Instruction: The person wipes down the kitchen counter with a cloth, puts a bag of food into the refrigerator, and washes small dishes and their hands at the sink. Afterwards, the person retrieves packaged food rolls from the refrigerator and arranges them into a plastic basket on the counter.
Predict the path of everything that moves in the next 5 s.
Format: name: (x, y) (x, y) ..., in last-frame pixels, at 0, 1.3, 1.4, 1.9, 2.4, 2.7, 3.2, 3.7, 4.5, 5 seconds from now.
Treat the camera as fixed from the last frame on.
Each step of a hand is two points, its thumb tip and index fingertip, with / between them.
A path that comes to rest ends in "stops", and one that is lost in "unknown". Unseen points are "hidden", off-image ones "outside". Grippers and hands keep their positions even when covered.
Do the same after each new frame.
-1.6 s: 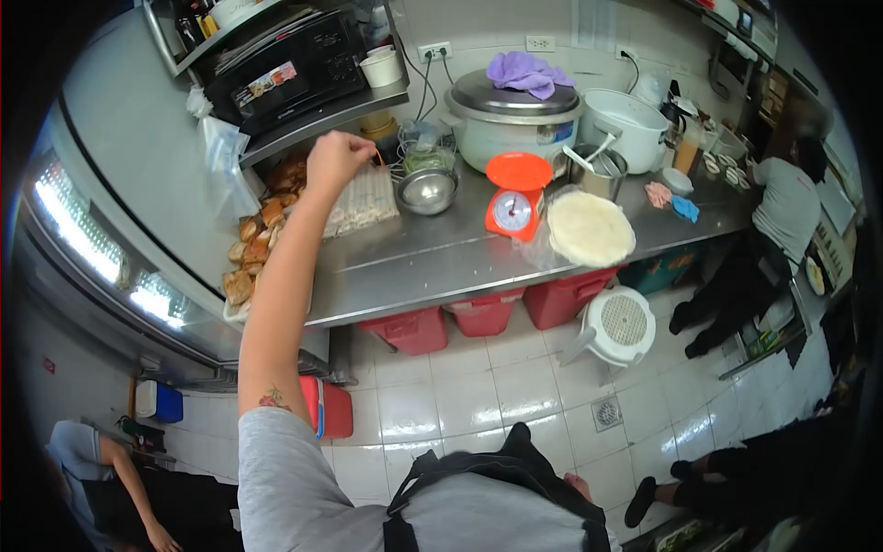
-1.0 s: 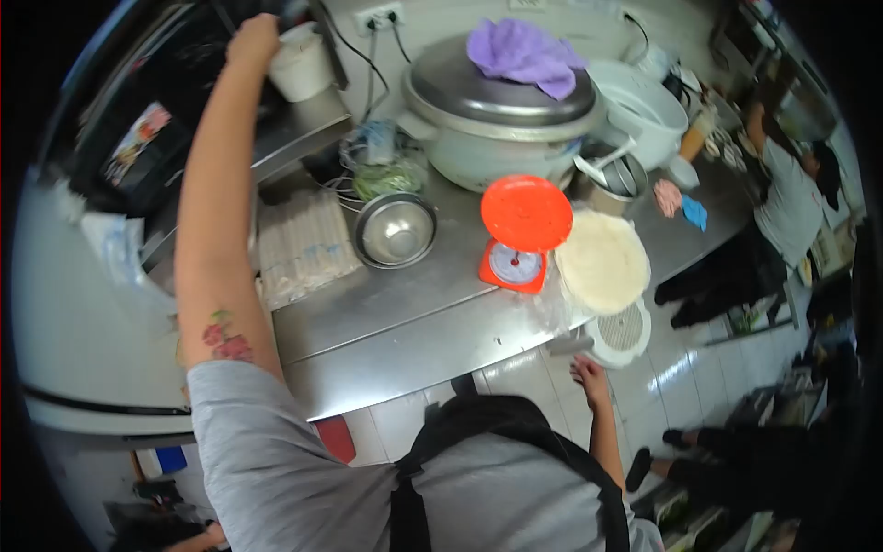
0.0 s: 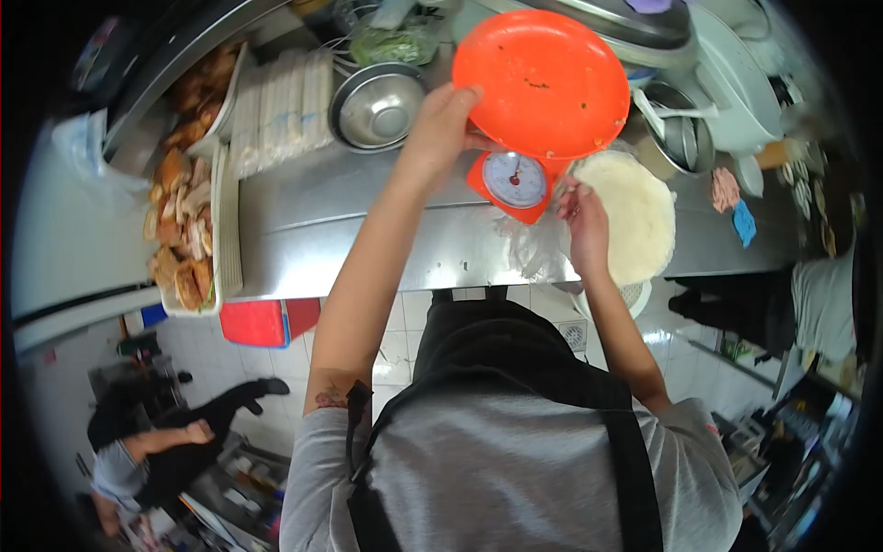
orange scale pan: (541, 84) (298, 232) (303, 224) (384, 244) (374, 262) (320, 319) (283, 390) (240, 362) (253, 360) (248, 362)
stack of metal bowls: (381, 108) (373, 103) (379, 111) (413, 186) (388, 237) (329, 279) (294, 351) (259, 325) (273, 327) (263, 320)
pink cloth: (724, 189) (724, 189) (724, 189) (724, 189) (719, 188) (653, 230) (444, 237) (355, 251) (343, 172) (267, 258)
left hand: (480, 90)/(495, 90) (259, 265)/(279, 248) (257, 248)/(278, 234) (340, 228)/(360, 224) (333, 281)/(345, 269) (295, 353)/(299, 332) (270, 413)/(274, 396) (219, 380)/(229, 368) (234, 378)/(244, 366) (225, 385)/(235, 374)
right hand: (585, 187)/(563, 181) (397, 113)/(411, 107) (408, 124)/(422, 119) (458, 231)/(456, 212) (718, 188)/(721, 181) (685, 220)/(667, 210) (411, 259)/(421, 218) (355, 264)/(348, 239) (333, 189)/(335, 166) (269, 279)/(254, 263)

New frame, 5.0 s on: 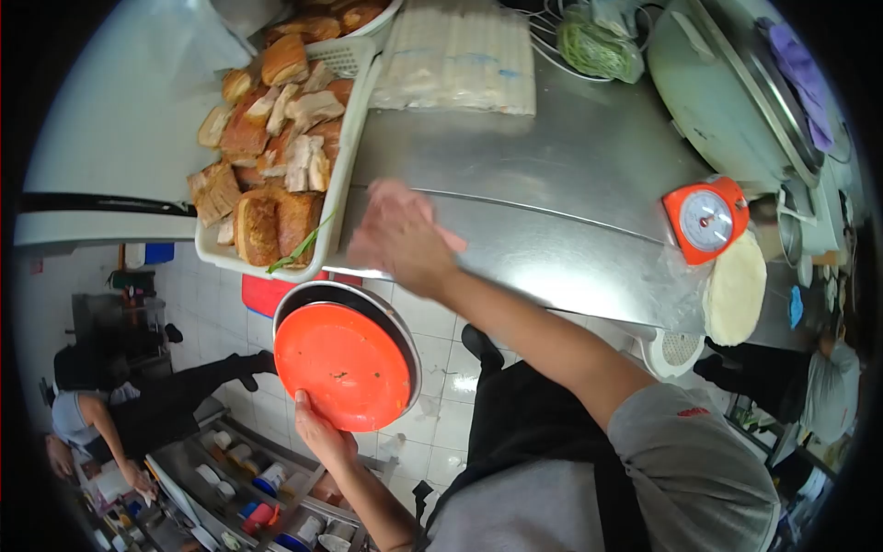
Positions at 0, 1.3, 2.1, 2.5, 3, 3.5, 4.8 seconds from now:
orange scale pan: (342, 367) (416, 208) (432, 182) stops
stack of metal bowls: (360, 306) (449, 157) (406, 213) stops
pink cloth: (397, 225) (634, 222) (663, 219) stops
stack of round pastry wrappers: (735, 288) (735, 288) (735, 288) (741, 290) (737, 323) (757, 348) (746, 353)
clear plastic bag marked 50: (684, 287) (684, 287) (684, 287) (687, 271) (769, 270) (684, 308) (621, 125)
left hand: (293, 395)/(307, 378) (358, 211)/(376, 212) (528, 283)/(533, 257) (682, 306)/(689, 297) (795, 242)/(789, 253) (721, 278)/(703, 276) (660, 214)/(657, 190)
right hand: (388, 253)/(372, 226) (618, 238)/(635, 205) (734, 333)/(744, 342) (743, 328)/(739, 327) (737, 352)/(729, 341) (769, 354)/(762, 341) (758, 327)/(735, 309)

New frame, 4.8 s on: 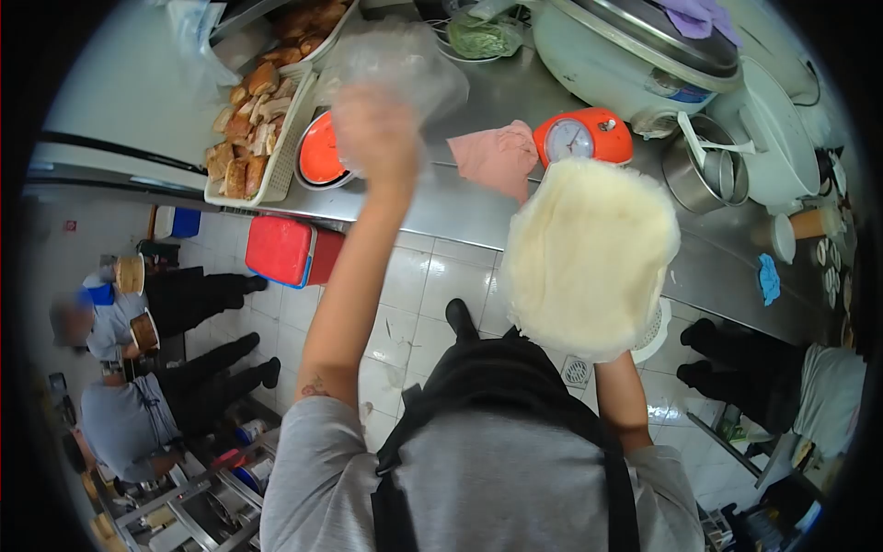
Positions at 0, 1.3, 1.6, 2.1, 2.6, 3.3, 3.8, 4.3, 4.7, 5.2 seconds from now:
stack of round pastry wrappers: (590, 257) (443, 174) (513, 185) (505, 201) (488, 162) (432, 179) (441, 181) (430, 186) (421, 175) (424, 172)
clear plastic bag marked 50: (397, 80) (314, 125) (376, 113) (451, 154) (480, 148) (434, 184) (443, 185) (430, 186) (421, 175) (424, 172)
left hand: (425, 125)/(424, 111) (396, 237)/(389, 222) (521, 268)/(497, 220) (616, 123)/(630, 60) (486, 292)/(503, 224) (390, 276)/(407, 276) (459, 249)/(477, 258) (441, 283)/(436, 274) (421, 276)/(428, 257) (430, 205)/(440, 215)
right hand: (616, 232)/(578, 214) (464, 166)/(436, 162) (516, 180)/(488, 173) (510, 196)/(483, 186) (513, 157)/(500, 149) (517, 240)/(531, 231) (481, 270)/(504, 255) (454, 265)/(466, 242) (412, 264)/(419, 250) (441, 236)/(435, 229)

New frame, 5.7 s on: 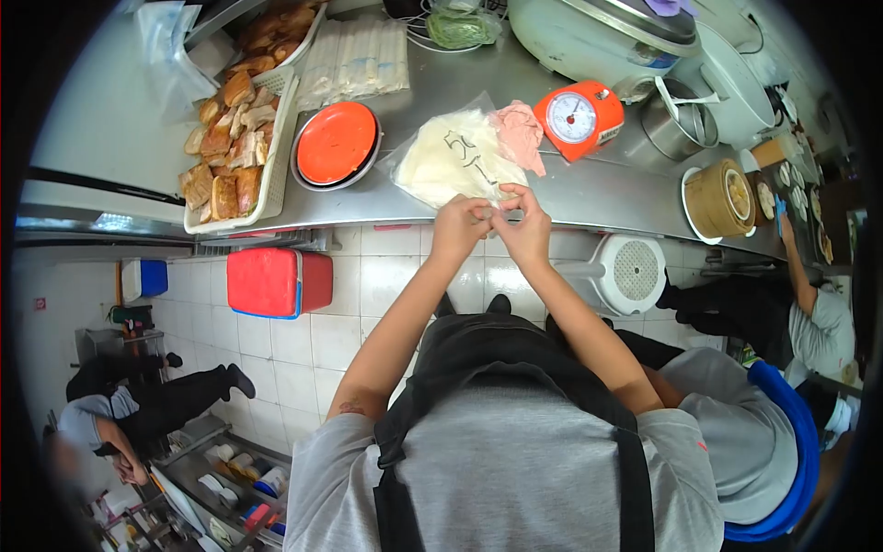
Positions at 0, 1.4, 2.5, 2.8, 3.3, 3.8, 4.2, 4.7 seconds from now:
stack of round pastry wrappers: (455, 157) (504, 146) hidden hidden hidden hidden hidden hidden
clear plastic bag marked 50: (455, 157) (499, 150) hidden hidden hidden hidden hidden hidden
glass refrigerator door: hidden (101, 267) (45, 297) (63, 324) (90, 311) (92, 302) (77, 294) (50, 297)
left hand: (491, 220)/(487, 208) (115, 253)/(112, 244) (58, 312)/(54, 319) (68, 365)/(67, 381) (77, 379)/(75, 386) (79, 375)/(77, 387) (79, 377)/(77, 390) (86, 386)/(84, 401)
right hand: (492, 212)/(504, 189) (544, 142)/(534, 131) unknown

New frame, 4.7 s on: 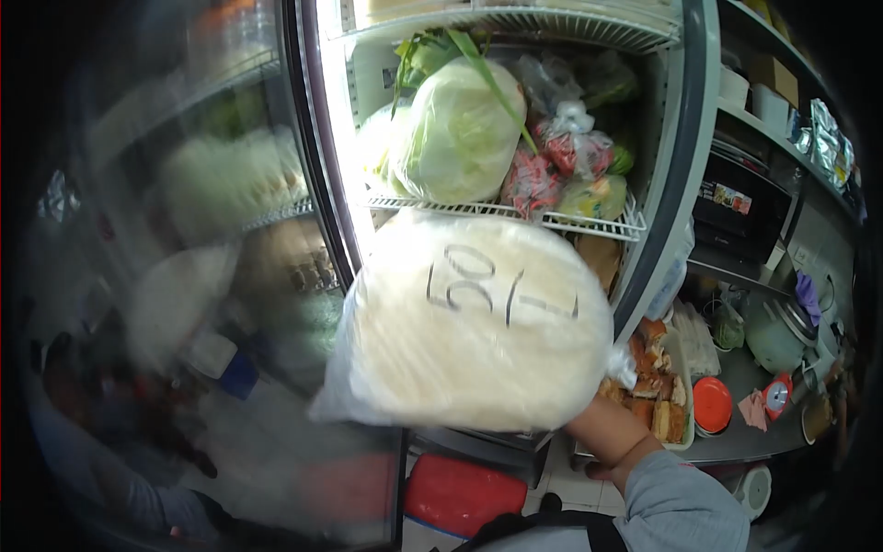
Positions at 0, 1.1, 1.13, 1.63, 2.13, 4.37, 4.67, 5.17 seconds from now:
pink cloth: (752, 410) (752, 410) (752, 410) hidden hidden hidden (766, 436) (767, 413)
stack of round pastry wrappers: hidden (558, 60) (555, 61) (531, 62) (558, 67) hidden hidden hidden
clear plastic bag marked 50: hidden (558, 60) (555, 61) (531, 62) (558, 67) hidden hidden hidden
glass refrigerator door: (200, 297) hidden hidden hidden (197, 327) hidden hidden hidden

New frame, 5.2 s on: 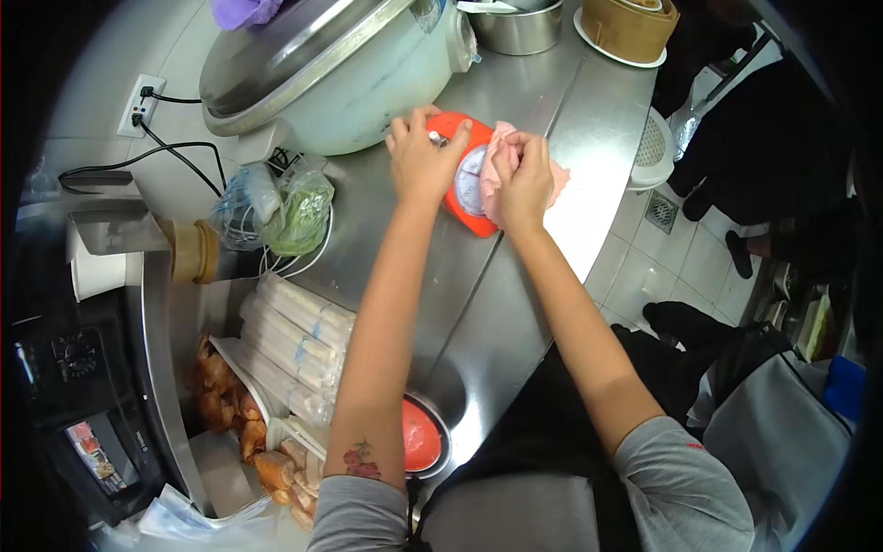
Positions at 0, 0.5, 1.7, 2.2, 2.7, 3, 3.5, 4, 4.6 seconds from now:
orange scale pan: (418, 436) (418, 436) (418, 436) (418, 436) (418, 436) (418, 436) (418, 436) (399, 441) outside
stack of metal bowls: (437, 442) (437, 442) (437, 442) (437, 442) (437, 442) (437, 442) (437, 442) (433, 414) (466, 547)
pink cloth: (513, 166) (523, 173) (523, 175) (574, 139) (451, 216) (491, 325) (475, 262) (475, 262) hidden
left hand: (468, 129)/(434, 117) (460, 138)/(424, 131) (480, 148)/(423, 132) (471, 141)/(416, 128) (476, 131)/(418, 112) (473, 129)/(415, 109) (421, 500)/(378, 507) outside outside
right hand: (496, 154)/(508, 147) (502, 161)/(509, 158) (521, 164)/(524, 160) (569, 136)/(579, 131) (417, 260)/(416, 231) (495, 361)/(480, 328) (442, 372)/(419, 352) (438, 405)/(434, 404) outside

